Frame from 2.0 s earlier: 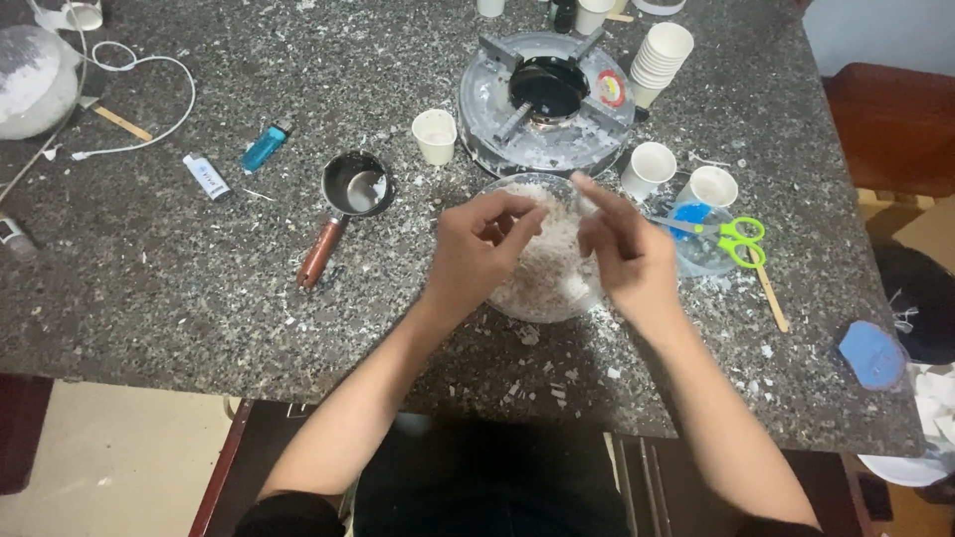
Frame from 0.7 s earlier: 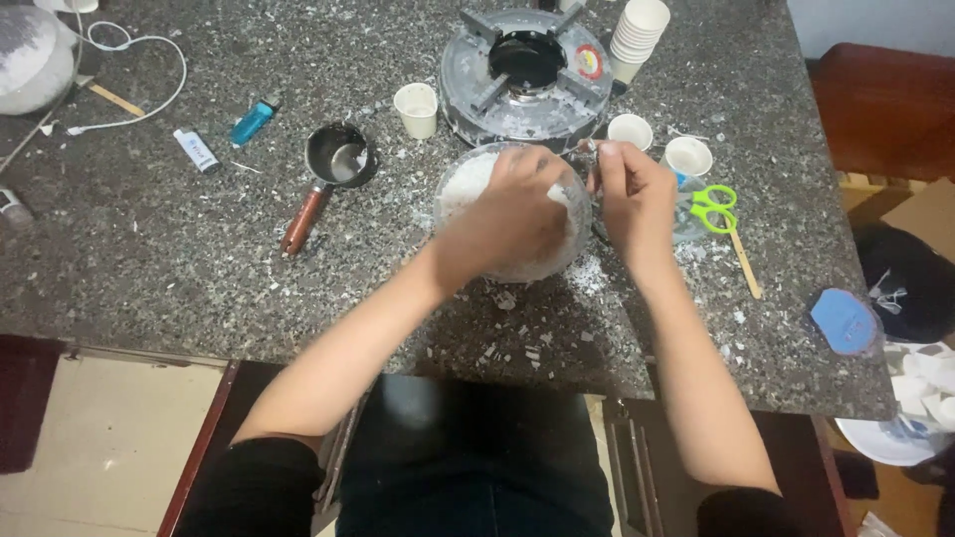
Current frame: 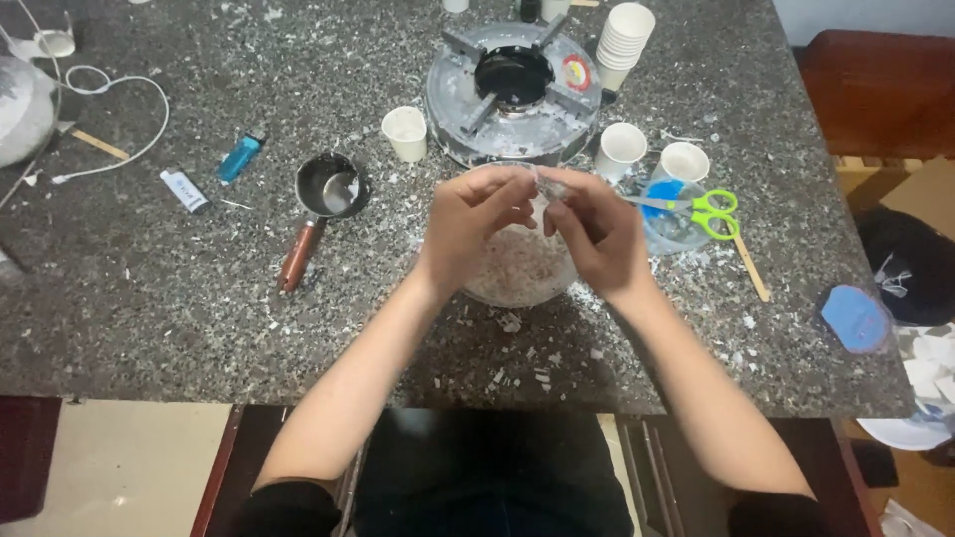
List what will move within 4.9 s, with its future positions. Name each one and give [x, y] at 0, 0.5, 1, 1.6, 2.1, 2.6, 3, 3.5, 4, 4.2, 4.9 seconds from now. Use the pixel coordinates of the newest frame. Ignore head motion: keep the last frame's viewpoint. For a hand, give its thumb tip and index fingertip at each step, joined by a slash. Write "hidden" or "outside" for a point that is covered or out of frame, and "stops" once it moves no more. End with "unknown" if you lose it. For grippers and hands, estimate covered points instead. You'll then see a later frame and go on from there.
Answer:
small metal craft knife: [552, 189] [546, 198] [548, 199] [546, 202] [545, 200] [547, 200] [549, 202] [549, 204] [552, 208] stops
small piece of wax: [534, 178] [532, 186] [535, 188] [532, 191] [531, 192] [535, 191] [536, 194] [536, 195] stops
left hand: [534, 179]/[541, 176] [531, 192]/[531, 181] [529, 191]/[534, 182] [526, 191]/[530, 183] [528, 193]/[532, 185] [529, 194]/[534, 187] stops
right hand: [554, 201]/[541, 164] [548, 209]/[536, 185] [548, 210]/[536, 190] [546, 209]/[535, 192] [546, 211]/[537, 195] [547, 209]/[538, 192] [552, 212]/[544, 197] [548, 218]/[543, 197] [552, 222]/[550, 202] [555, 221]/[551, 201] [550, 225]/[548, 210]

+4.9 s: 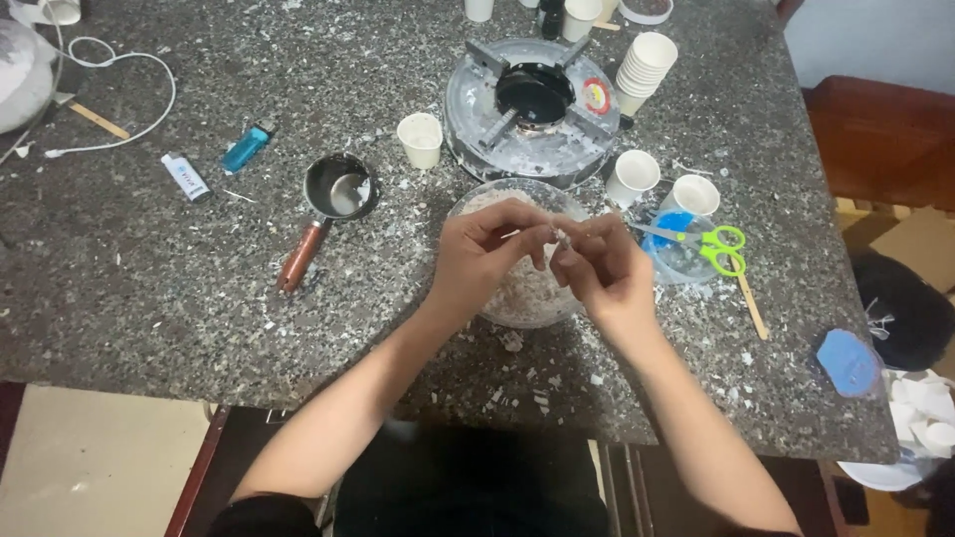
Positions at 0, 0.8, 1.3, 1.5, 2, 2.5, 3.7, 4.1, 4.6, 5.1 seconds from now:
small metal craft knife: [563, 240] [561, 233] [595, 204] [608, 201] [611, 202] [612, 201] [614, 202] [613, 200] [627, 193] [625, 193]
left hand: [550, 228]/[554, 223] [545, 226]/[546, 224] [559, 258]/[549, 241] [570, 287]/[575, 279] [566, 258]/[554, 253] [558, 267]/[563, 259] [562, 278]/[565, 267] [571, 287]/[556, 263] [504, 237]/[497, 225] [472, 210]/[473, 191]
right hand: [563, 253]/[562, 238] [561, 245]/[553, 220] [608, 211]/[581, 201] [622, 208]/[594, 196] [623, 209]/[595, 194] [625, 205]/[597, 194] [611, 212]/[600, 191] [612, 210]/[592, 204] [625, 203]/[601, 190] [622, 208]/[605, 186]

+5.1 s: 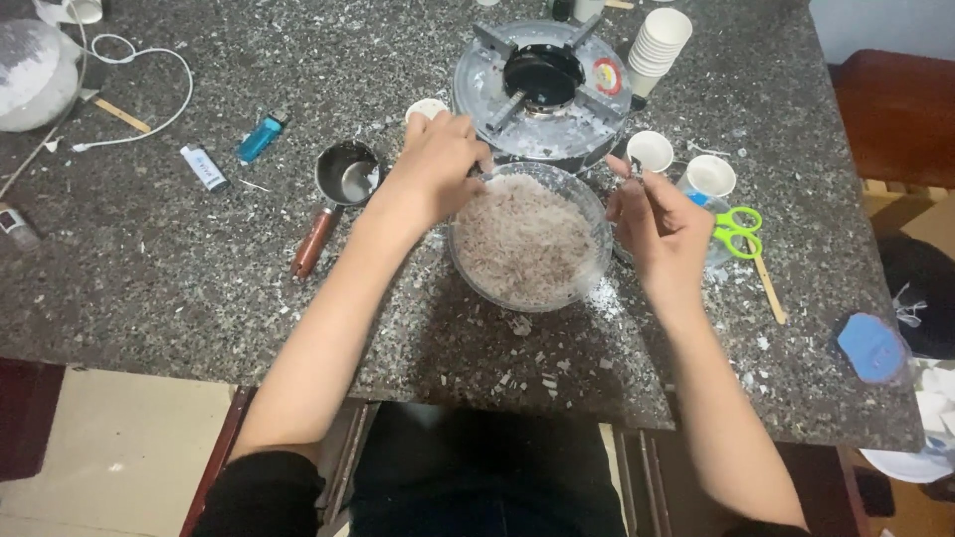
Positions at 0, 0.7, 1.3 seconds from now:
small metal craft knife: [634, 170] [608, 182] [570, 203]
left hand: [481, 193]/[481, 175] [555, 202]/[556, 185] [547, 198]/[549, 189]
right hand: [631, 186]/[613, 164] [618, 196]/[591, 226] [580, 210]/[562, 193]

